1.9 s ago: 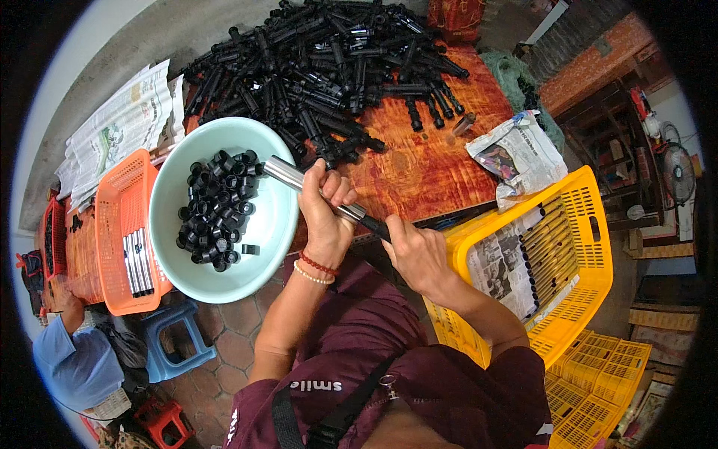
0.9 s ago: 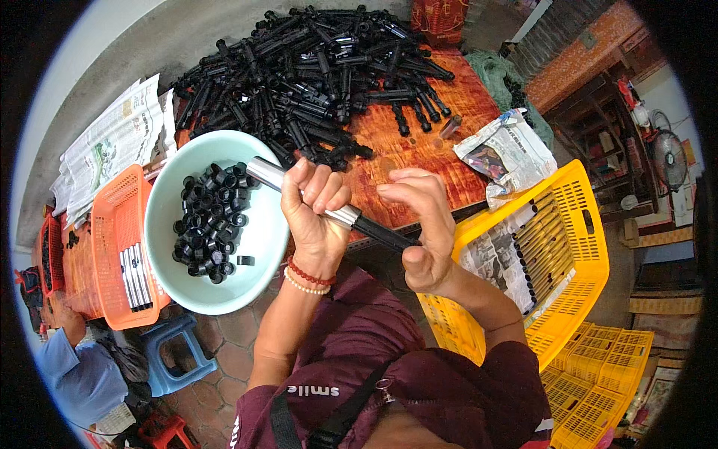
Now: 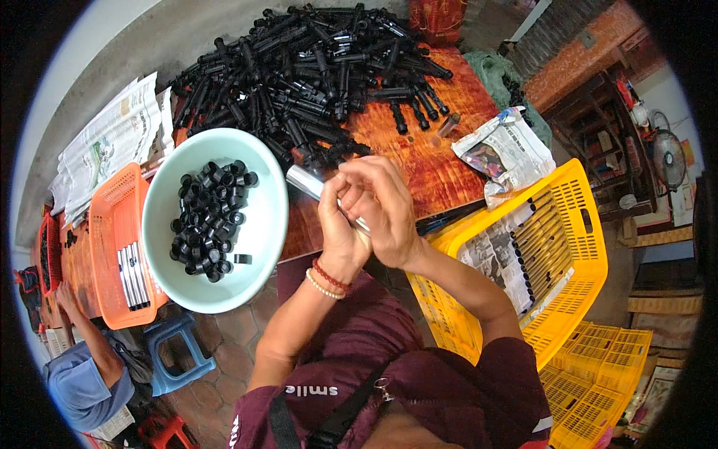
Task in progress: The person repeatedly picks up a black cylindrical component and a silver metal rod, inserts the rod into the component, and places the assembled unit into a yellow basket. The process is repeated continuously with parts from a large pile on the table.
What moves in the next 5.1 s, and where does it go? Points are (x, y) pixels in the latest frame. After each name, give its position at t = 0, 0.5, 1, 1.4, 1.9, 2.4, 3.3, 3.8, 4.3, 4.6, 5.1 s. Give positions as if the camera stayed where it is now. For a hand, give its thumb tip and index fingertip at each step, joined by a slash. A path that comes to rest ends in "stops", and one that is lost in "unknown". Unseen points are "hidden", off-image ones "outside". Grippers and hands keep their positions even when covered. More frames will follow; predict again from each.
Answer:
silver metal tube: (329, 199) (320, 203) (349, 188) (372, 191) (372, 186) (362, 189) (365, 191) (365, 196) hidden hidden hidden
small black cap: hidden hidden hidden hidden hidden (340, 172) (359, 185) (358, 189) (353, 184) (346, 184) (343, 189)
left hand: (339, 171)/(345, 186) (318, 171)/(316, 195) (370, 176)/(360, 192) (382, 189)/(366, 191) (382, 185)/(368, 184) (379, 184)/(366, 177) (380, 187)/(366, 187) (378, 190)/(369, 179) (367, 192)/(355, 198) (365, 195)/(348, 188) (364, 196)/(351, 193)
right hand: (367, 200)/(353, 165) (368, 239)/(373, 223) (402, 203)/(398, 197) (385, 210)/(379, 204) (242, 259)/(237, 255) (330, 175)/(323, 169) (365, 180)/(359, 166) (371, 202)/(354, 179) (352, 194)/(368, 176) (339, 191)/(361, 173) (349, 200)/(360, 191)

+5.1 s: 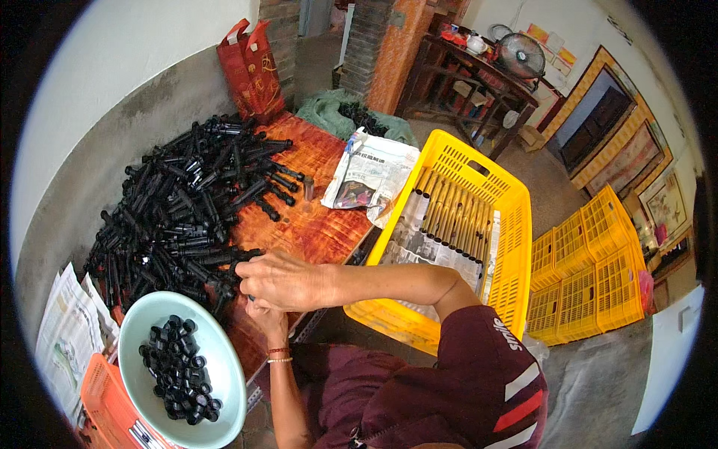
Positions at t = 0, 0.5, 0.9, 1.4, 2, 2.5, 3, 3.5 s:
small black cap: (251, 296) hidden hidden hidden hidden hidden (296, 294) (292, 292)
left hand: (278, 287)/(267, 291) (289, 292)/(273, 286) (301, 303)/(284, 295) (295, 317)/(287, 304) (303, 317)/(296, 311) (310, 309)/(305, 308) (295, 285)/(292, 300) (303, 285)/(298, 285)
right hand: (261, 302)/(264, 290) (230, 323)/(241, 302) (236, 343)/(249, 318) (240, 349)/(249, 324) (245, 345)/(252, 324) (245, 332)/(251, 318) (250, 239)/(251, 269) (296, 312)/(272, 290)

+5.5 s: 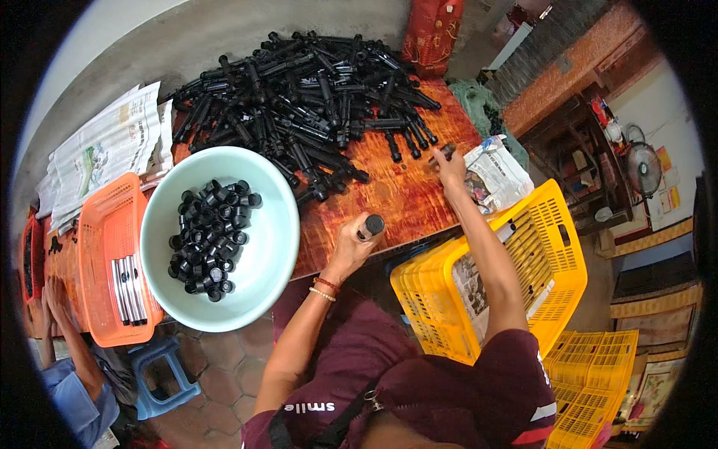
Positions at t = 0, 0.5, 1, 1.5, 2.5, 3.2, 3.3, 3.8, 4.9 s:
silver metal tube: (367, 230) (371, 229) (376, 228) stops
small black cap: (375, 224) (381, 221) (386, 220) (389, 217) (390, 220) stops
short metal cylindrical tool: (442, 155) (406, 213) (392, 218) (381, 216) (378, 218) (360, 218) (360, 217) (357, 221) (386, 210)
right hand: (433, 149)/(438, 155) (412, 223)/(407, 202) (412, 225)/(401, 204) (412, 221)/(392, 198) (420, 220)/(398, 201) (410, 210)/(393, 198) (411, 211)/(394, 199) (404, 220)/(396, 209) (417, 212)/(399, 194)

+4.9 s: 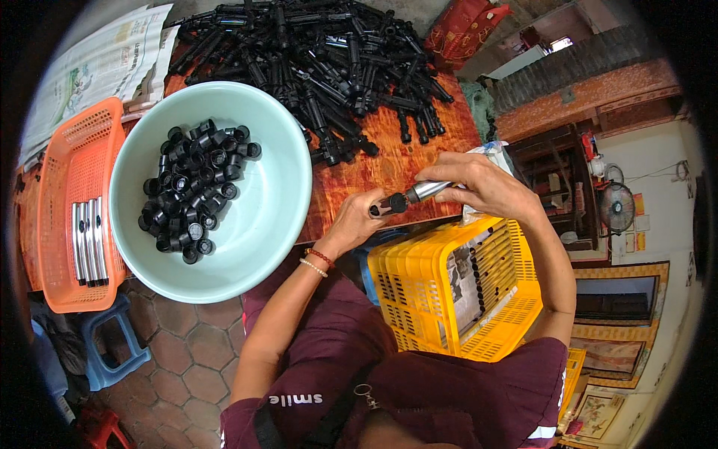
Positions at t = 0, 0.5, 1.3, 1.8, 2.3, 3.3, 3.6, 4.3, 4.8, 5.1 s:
silver metal tube: (381, 209) (381, 208) (383, 208) (381, 208) (382, 207) (374, 204) (371, 205) (56, 203) (78, 226) hidden
small black cap: (397, 203) (397, 202) (398, 202) (397, 202) (398, 201) (385, 198) (381, 196) (39, 153) hidden hidden
short metal cylindrical tool: (430, 190) (431, 191) (417, 196) hidden hidden (500, 160) (451, 154) (438, 147) (447, 145) (447, 145)
left hand: (388, 214)/(378, 210) (389, 214)/(378, 210) (386, 214)/(379, 209) (388, 213)/(382, 206) (389, 208)/(376, 206) (392, 205)/(381, 204) (388, 207)/(374, 207) (65, 201)/(64, 197) (68, 224)/(64, 212) (117, 254)/(117, 218)
right hand: (442, 198)/(426, 177) (443, 202)/(428, 180) (442, 197)/(434, 185) (428, 203)/(424, 192) (426, 200)/(422, 186) (510, 148)/(489, 140) (452, 146)/(449, 147) (440, 141)/(451, 136) (496, 190)/(496, 185) (508, 232)/(500, 241)

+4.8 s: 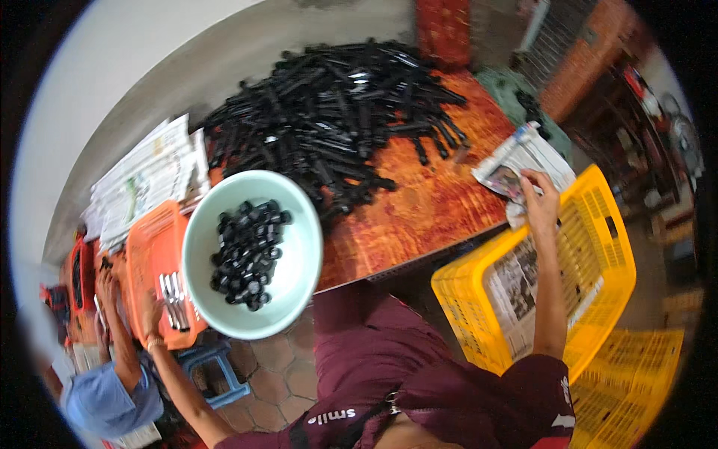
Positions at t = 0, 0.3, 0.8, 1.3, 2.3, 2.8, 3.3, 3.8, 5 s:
silver metal tube: hidden hidden hidden hidden (362, 304) (351, 294) (350, 262) (349, 257) (346, 221)
black plastic cylindrical insert: hidden hidden hidden hidden hidden (323, 175) (397, 248) (402, 246) (416, 287)
left hand: (157, 303)/(152, 294) (184, 321)/(183, 299) (373, 328)/(374, 306) (361, 318)/(362, 301) (349, 301)/(375, 300) (343, 290)/(365, 286) (343, 259)/(363, 249) (362, 249)/(366, 247) (342, 211)/(355, 211)
right hand: (521, 177)/(520, 171) (558, 216)/(554, 229) (541, 257)/(549, 249) (562, 249)/(564, 234) (361, 213)/(343, 204) (329, 185)/(329, 160) (409, 251)/(393, 238) (440, 223)/(415, 226) (411, 275)/(400, 283)

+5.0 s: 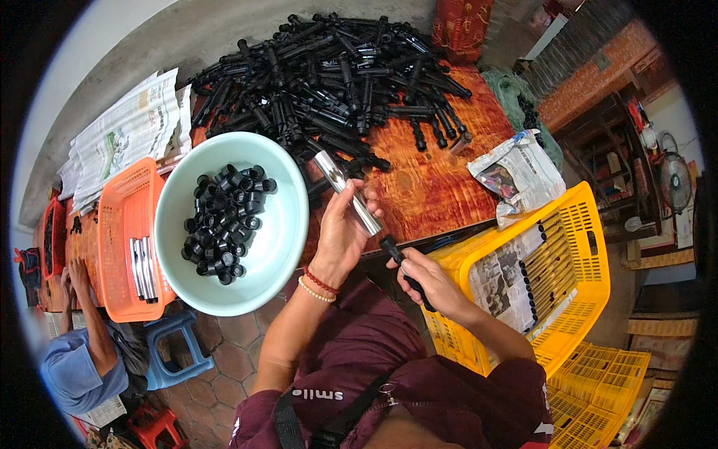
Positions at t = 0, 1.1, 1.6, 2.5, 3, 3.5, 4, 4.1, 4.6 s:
silver metal tube: (348, 193) (353, 209) (355, 213) (321, 215) (330, 221) (308, 198) (328, 207) (328, 208) (356, 218)
black plastic cylindrical insert: (408, 274) (385, 269) (385, 259) (376, 257) (383, 261) (390, 241) (395, 245) (392, 243) (403, 256)
left hand: (346, 181)/(359, 184) (360, 203)/(367, 202) (363, 208)/(369, 206) (322, 183)/(327, 213) (338, 195)/(335, 223) (312, 167)/(313, 196) (332, 173)/(330, 205) (332, 175)/(329, 207) (361, 188)/(360, 211)
right hand: (406, 260)/(391, 266) (383, 259)/(375, 259) (386, 259)/(384, 274) (377, 270)/(397, 266) (380, 273)/(400, 267) (413, 269)/(426, 221) (412, 279)/(410, 199) (412, 271)/(410, 196) (413, 239)/(400, 185)

